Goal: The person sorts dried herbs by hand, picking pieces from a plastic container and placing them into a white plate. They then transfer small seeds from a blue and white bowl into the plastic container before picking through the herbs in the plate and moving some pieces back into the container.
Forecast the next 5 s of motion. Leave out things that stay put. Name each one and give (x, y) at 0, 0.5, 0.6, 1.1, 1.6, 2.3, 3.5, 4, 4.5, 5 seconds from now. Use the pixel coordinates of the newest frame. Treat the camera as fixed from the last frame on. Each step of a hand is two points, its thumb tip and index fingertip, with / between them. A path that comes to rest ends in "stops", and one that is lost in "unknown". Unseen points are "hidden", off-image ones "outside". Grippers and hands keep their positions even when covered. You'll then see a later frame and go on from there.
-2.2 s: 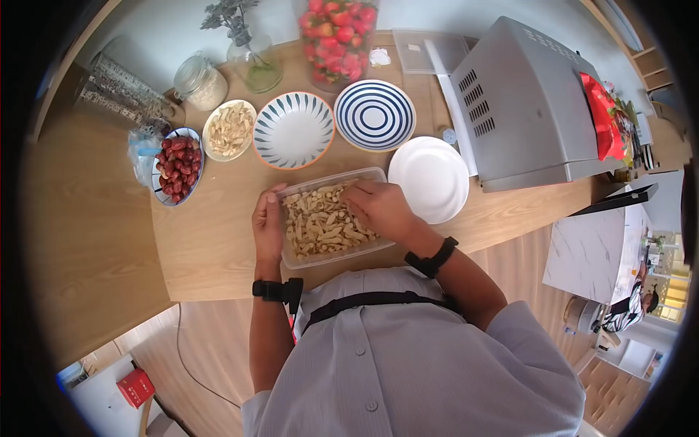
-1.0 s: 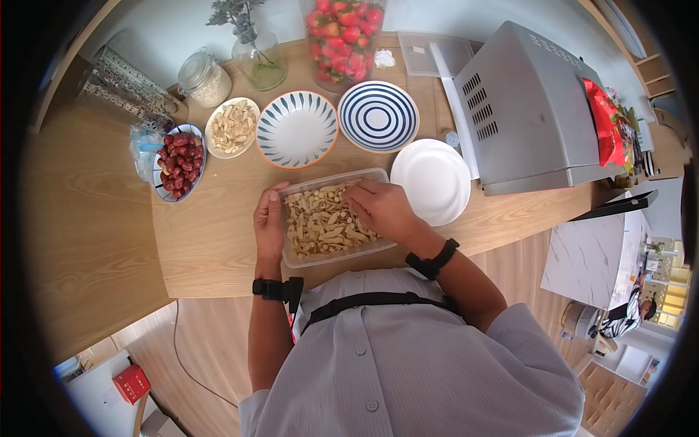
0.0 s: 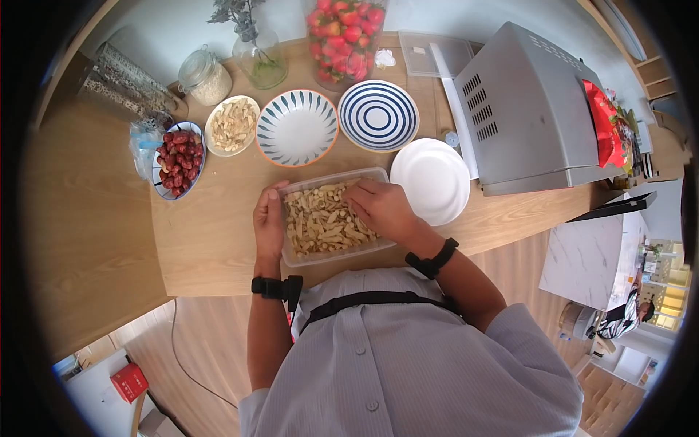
small pale round seed: hidden hidden hidden hidden hidden (315, 150) (290, 138) stops
right hand: (354, 201)/(350, 197) (327, 209)/(324, 202) (327, 210)/(324, 204) (329, 199)/(324, 194) (331, 200)/(329, 198) (324, 153)/(314, 145) (331, 204)/(325, 199) (315, 153)/(314, 149) (336, 209)/(334, 207) (342, 204)/(338, 200)

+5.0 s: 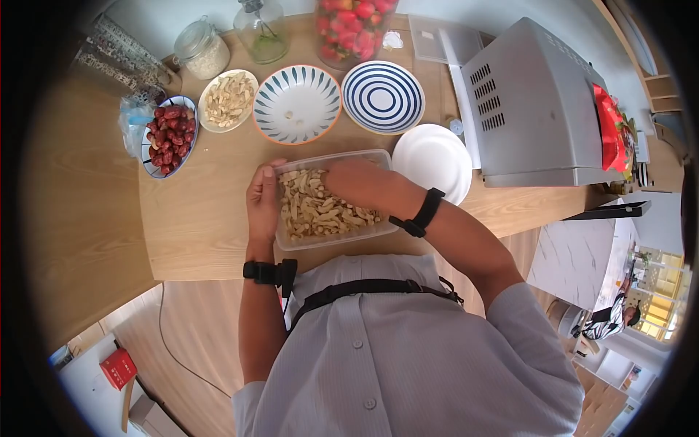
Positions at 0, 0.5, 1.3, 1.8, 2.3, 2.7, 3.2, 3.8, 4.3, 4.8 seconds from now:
right hand: (341, 186)/(336, 182) (340, 190)/(325, 182) (340, 199)/(329, 196) (336, 188)/(324, 183) (318, 137)/(308, 129) (326, 193)/(326, 193) (325, 194)/(324, 193) (328, 189)/(319, 182) (327, 120)/(315, 107) (330, 129)/(321, 120)

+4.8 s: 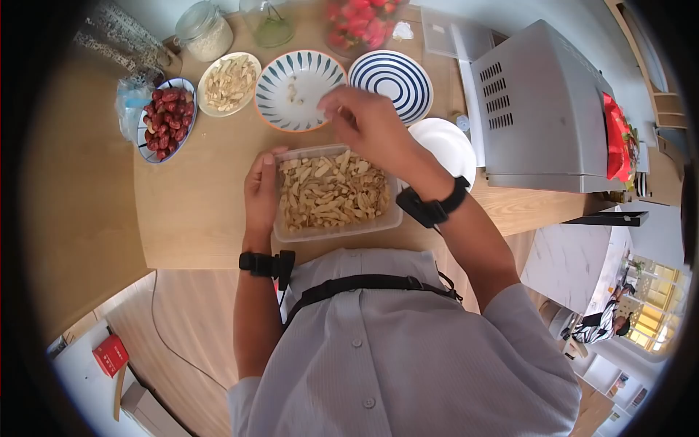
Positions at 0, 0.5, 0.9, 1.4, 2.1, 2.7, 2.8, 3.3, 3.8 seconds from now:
right hand: (337, 118)/(327, 108) (341, 178)/(340, 176) (331, 184)/(332, 183) (336, 182)/(335, 180) (327, 123)/(328, 121) (314, 166)/(306, 161) (315, 173)/(306, 167) (328, 184)/(323, 173) (348, 179)/(338, 169)

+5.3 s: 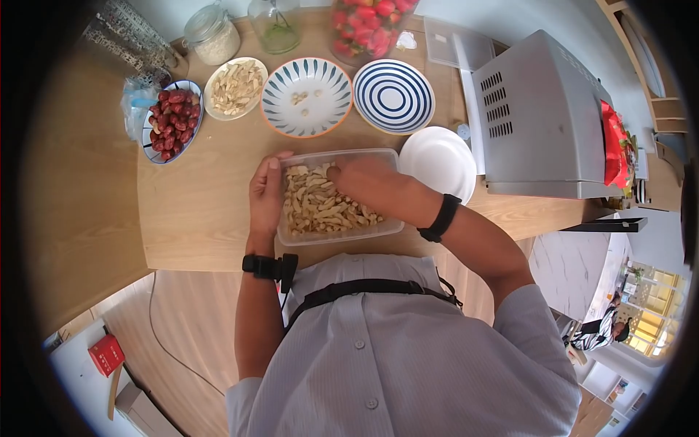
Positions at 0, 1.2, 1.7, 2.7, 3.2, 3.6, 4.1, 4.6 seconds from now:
right hand: (349, 184)/(339, 175) (349, 189)/(334, 177) (342, 187)/(331, 174) (309, 192)/(295, 186) (321, 192)/(315, 182) (304, 187)/(303, 184) (307, 185)/(304, 180) (314, 182)/(308, 175)

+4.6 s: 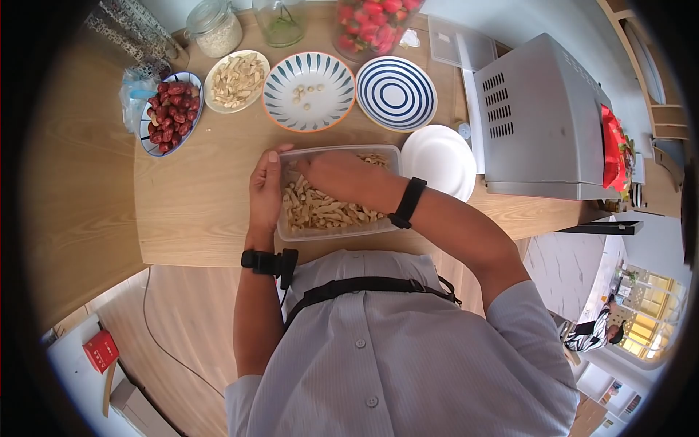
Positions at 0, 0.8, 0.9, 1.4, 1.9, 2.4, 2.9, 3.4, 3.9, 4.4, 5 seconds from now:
right hand: (315, 177)/(309, 170) (318, 182)/(315, 176) (320, 183)/(315, 177) (330, 104)/(331, 92) (336, 105)/(333, 88) (303, 187)/(303, 186) (300, 187)/(304, 188) (305, 182)/(297, 177) (320, 103)/(314, 94) (323, 181)/(321, 175) (326, 183)/(323, 177)

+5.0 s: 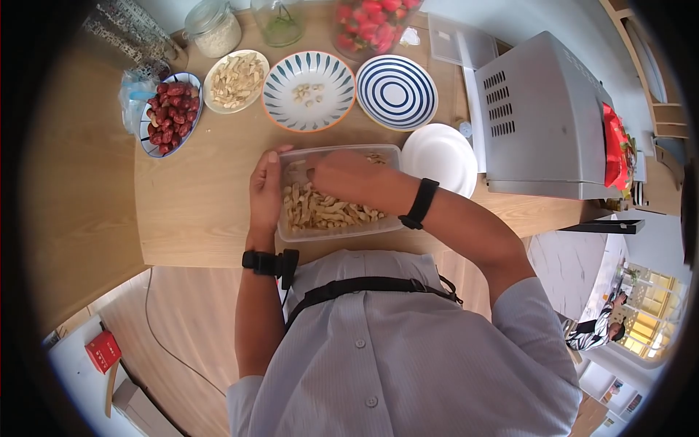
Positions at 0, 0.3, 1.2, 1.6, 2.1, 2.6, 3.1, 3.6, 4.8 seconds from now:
right hand: (327, 183)/(323, 178) (316, 138)/(304, 132) (308, 196)/(311, 194) (313, 192)/(317, 191) (306, 194)/(306, 192) (325, 105)/(319, 95) (308, 223)/(308, 222) (311, 221)/(310, 218) (310, 214)/(301, 214)

